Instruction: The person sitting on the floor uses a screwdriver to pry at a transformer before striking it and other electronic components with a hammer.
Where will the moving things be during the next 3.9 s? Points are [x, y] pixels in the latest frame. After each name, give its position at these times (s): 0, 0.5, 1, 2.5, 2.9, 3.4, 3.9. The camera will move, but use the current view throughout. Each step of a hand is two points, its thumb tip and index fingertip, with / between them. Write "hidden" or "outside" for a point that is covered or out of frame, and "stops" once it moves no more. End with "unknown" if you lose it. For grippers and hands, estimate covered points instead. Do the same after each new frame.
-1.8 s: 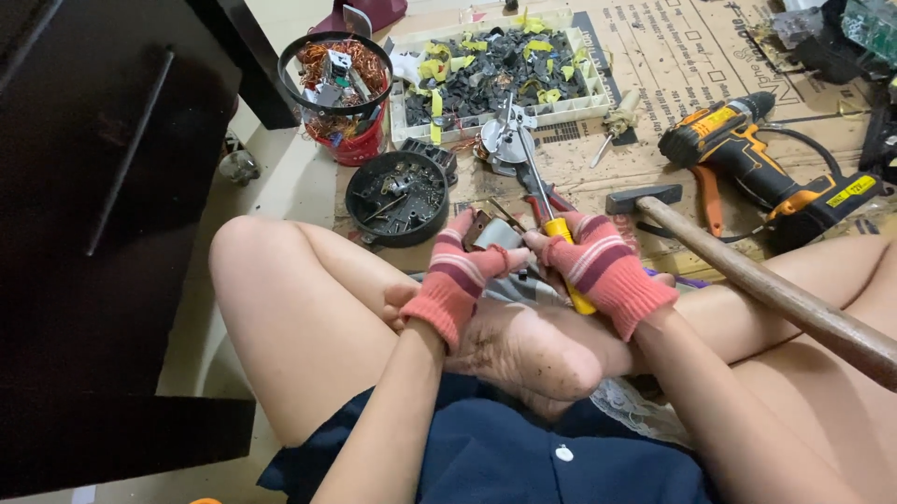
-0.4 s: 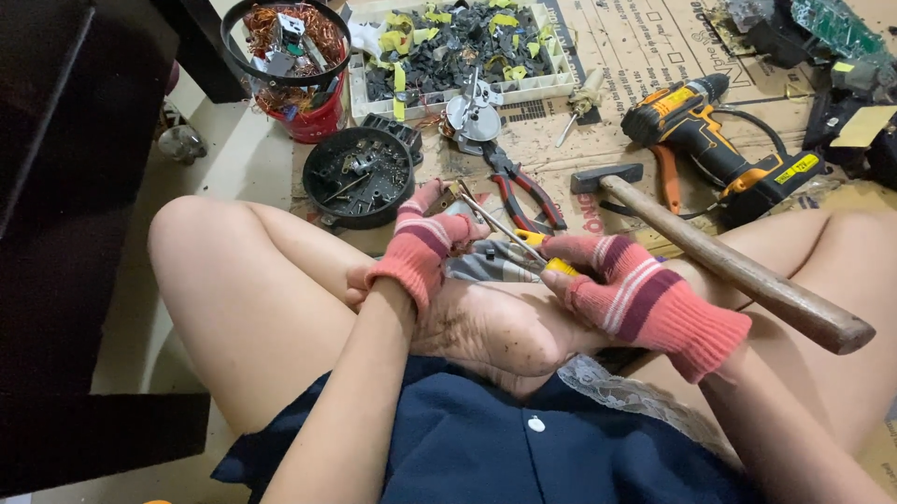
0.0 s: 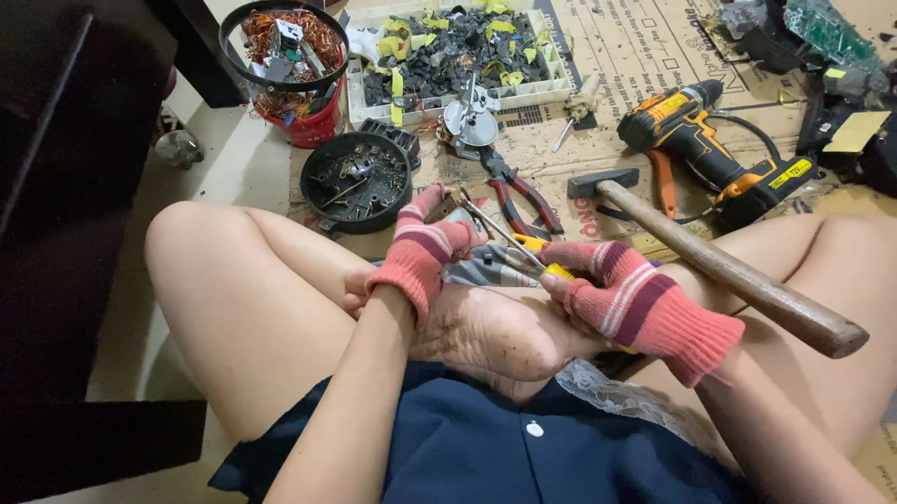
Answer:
yellow-handled screwdriver: [547, 269] [565, 257] [589, 236] [542, 226] stops
small transformer: [451, 210] [453, 215] [400, 215] [481, 231] [467, 234] stops
left hand: [477, 238]/[441, 189] [452, 206]/[449, 184] [371, 175]/[418, 180] [447, 191]/[505, 180] stops
right hand: [556, 282]/[532, 264] [558, 270]/[549, 247] [584, 232]/[576, 213] [469, 262]/[513, 216] [474, 276]/[506, 225] [467, 268]/[501, 226] [479, 266]/[505, 225]

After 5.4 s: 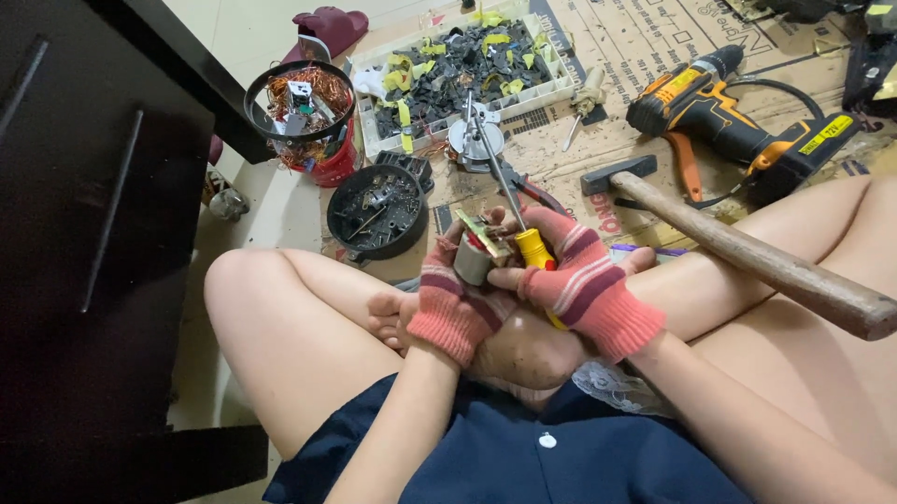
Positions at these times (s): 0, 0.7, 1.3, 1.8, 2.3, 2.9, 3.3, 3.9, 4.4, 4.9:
yellow-handled screwdriver: [528, 239] [549, 228] [551, 224] [549, 225] [530, 247] [566, 239] [573, 235] [579, 233] [594, 233] [593, 230]
small transformer: [479, 248] [449, 253] [439, 265] [446, 264] [477, 237] [517, 240] [519, 231] [510, 234] [525, 227] [536, 221]
left hand: [462, 220]/[499, 207] [441, 236]/[462, 236] [436, 248]/[454, 243] [423, 265]/[466, 243] [464, 207]/[469, 214] [496, 205]/[494, 215] [534, 227]/[500, 207] [523, 235]/[498, 210] [538, 226]/[503, 206] [531, 221]/[526, 210]
right hand: [484, 277]/[501, 235] [507, 241]/[523, 210] [515, 225]/[528, 197] [514, 227]/[525, 200] [492, 263]/[503, 248] [542, 243]/[540, 236] [548, 240]/[544, 228] [536, 239]/[543, 216] [544, 240]/[561, 218] [562, 225]/[558, 234]

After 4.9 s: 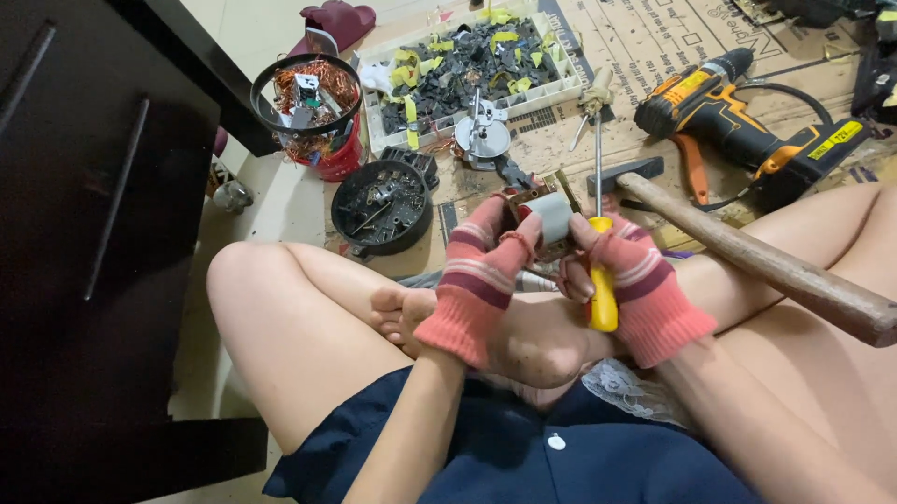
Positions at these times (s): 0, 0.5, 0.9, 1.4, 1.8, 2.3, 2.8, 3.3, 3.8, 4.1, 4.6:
yellow-handled screwdriver: [600, 225] [595, 230] [596, 227] [602, 222] [607, 219] [571, 234] [558, 294] [549, 294] [537, 284] [529, 285] [525, 277]
small transformer: [544, 216] [554, 210] [548, 216] [551, 214] [551, 214] [516, 241] [476, 220] [473, 222] [470, 218] [466, 219] [458, 222]
left hand: [539, 215]/[533, 204] [553, 216]/[552, 202] [548, 215]/[550, 212] [552, 218]/[553, 213] [550, 227]/[539, 217] [475, 177]/[536, 194] [448, 188]/[461, 204] [448, 179]/[472, 212] [427, 182]/[441, 206] [433, 184]/[451, 212] [431, 200]/[441, 212]
right hand: [569, 220]/[565, 228] [587, 210]/[555, 219] [580, 215]/[564, 232] [584, 214]/[567, 225] [581, 214]/[563, 228] [526, 235]/[530, 234] [583, 318]/[548, 283] [577, 320]/[542, 290] [555, 317]/[541, 281] [543, 323]/[529, 285] [549, 305]/[553, 297]

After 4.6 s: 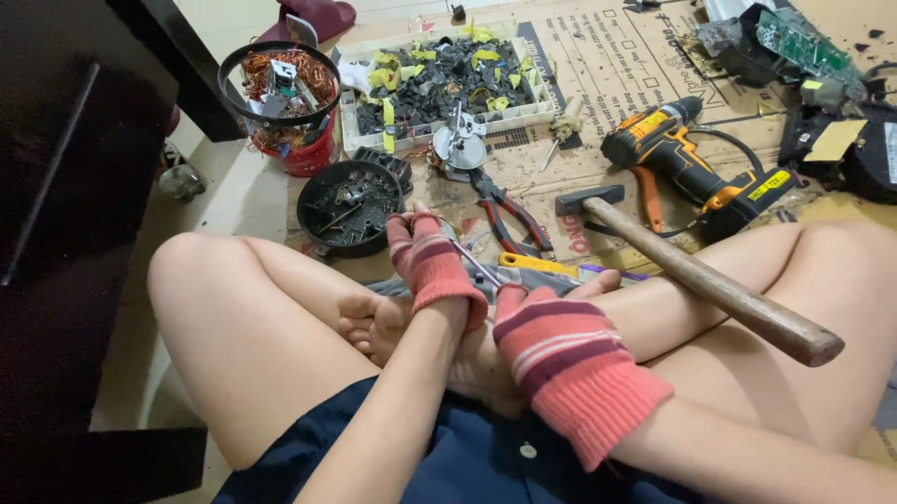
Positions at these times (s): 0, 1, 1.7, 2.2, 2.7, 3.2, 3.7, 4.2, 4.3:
yellow-handled screwdriver: [505, 291] [481, 281] [520, 265] [527, 267] [534, 261] [539, 267] [540, 277] [562, 277] [563, 276]
small transformer: [440, 231] [443, 229] [456, 194] [473, 183] [471, 188] [479, 166] [467, 185] [469, 210] [468, 212]
left hand: [414, 207]/[424, 220] [423, 201]/[422, 212] [409, 142]/[466, 163] [484, 154]/[477, 155] [500, 171]/[486, 154] [522, 125]/[466, 134] [499, 182]/[480, 165] [497, 205]/[480, 192] [493, 202]/[483, 193]
right hand: [528, 320]/[530, 312] [490, 301]/[473, 287] [501, 280]/[488, 250] [514, 295]/[516, 283] [540, 289]/[540, 279] [522, 286]/[527, 272] [522, 309]/[517, 294] [573, 316]/[549, 303] [575, 314]/[550, 300]

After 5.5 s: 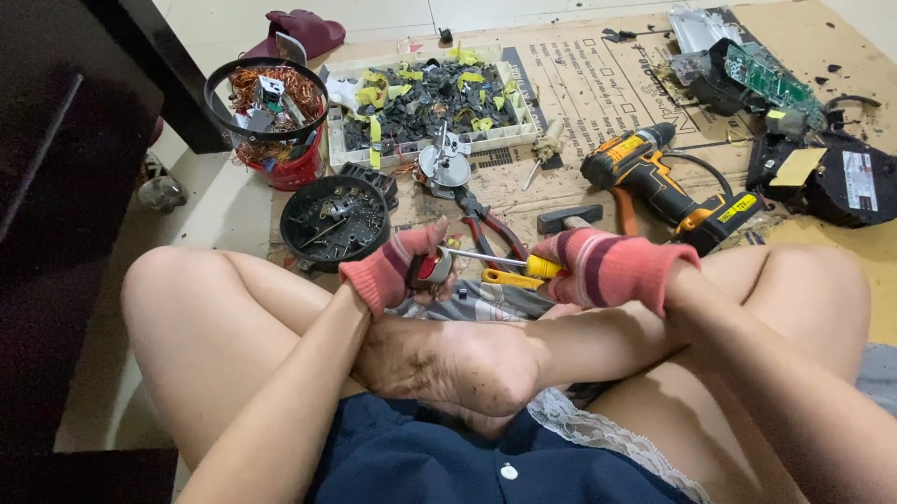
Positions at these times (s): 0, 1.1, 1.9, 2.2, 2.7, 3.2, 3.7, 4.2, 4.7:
yellow-handled screwdriver: [535, 266] [531, 229] [502, 220] stops
small transformer: [432, 267] [433, 238] [440, 239] [445, 237] [455, 243] [454, 250] [470, 247] [455, 261] [464, 279]
left hand: [451, 216]/[443, 264] [388, 191]/[438, 201] [421, 213]/[448, 221] [428, 202]/[426, 210] [432, 202]/[456, 215] [432, 205]/[459, 220] [448, 210]/[468, 230] [424, 196]/[473, 225] [460, 211]/[464, 248]
right hand: [554, 290]/[534, 269] [520, 252]/[540, 243] [443, 263]/[451, 278] [453, 241]/[453, 260] [473, 267]/[449, 259] [472, 259]/[456, 269] [477, 258]/[465, 276] [496, 228]/[488, 234] [480, 236]/[481, 258]

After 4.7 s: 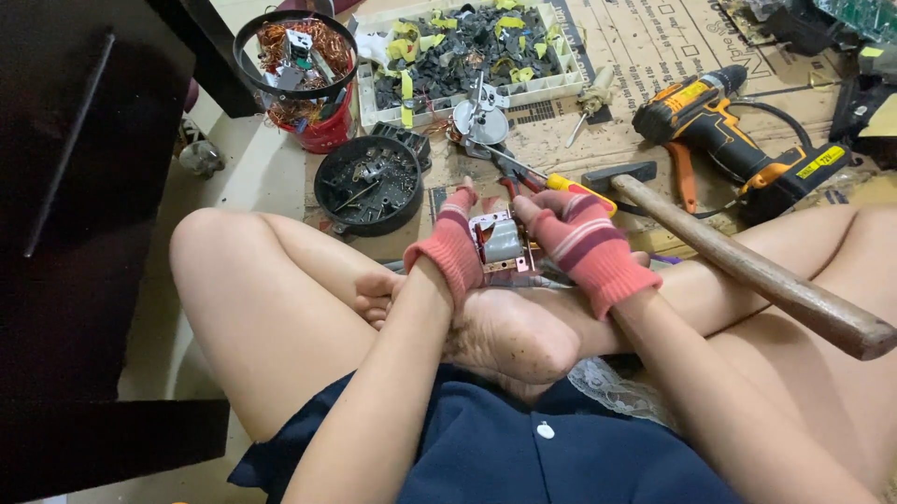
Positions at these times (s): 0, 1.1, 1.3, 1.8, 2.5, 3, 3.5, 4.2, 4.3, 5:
small transformer: [500, 241] [489, 196] [491, 178] [503, 160] [565, 117] [553, 109] [553, 109] [553, 109] [553, 109] [546, 133]
wooden-handled hammer: [737, 259] [705, 229] [729, 235] [674, 217] [689, 132] [663, 121] [664, 120] [653, 80] [637, 105] [714, 196]
left hand: [497, 167]/[500, 209] [492, 146]/[475, 187] [463, 120]/[476, 173] [487, 106]/[482, 151] [560, 68]/[555, 75] [498, 161]/[496, 173] [508, 160]/[507, 169] [515, 167]/[515, 173] [511, 170]/[511, 177] [544, 96]/[539, 89]
right hand: [518, 196]/[518, 220] [656, 230]/[646, 223] [661, 235]/[652, 221] [648, 224]/[663, 192] [656, 169]/[664, 123] [649, 153]/[651, 113] [644, 147]/[637, 104] [649, 87]/[655, 51] [633, 112]/[631, 84] [681, 190]/[684, 181]

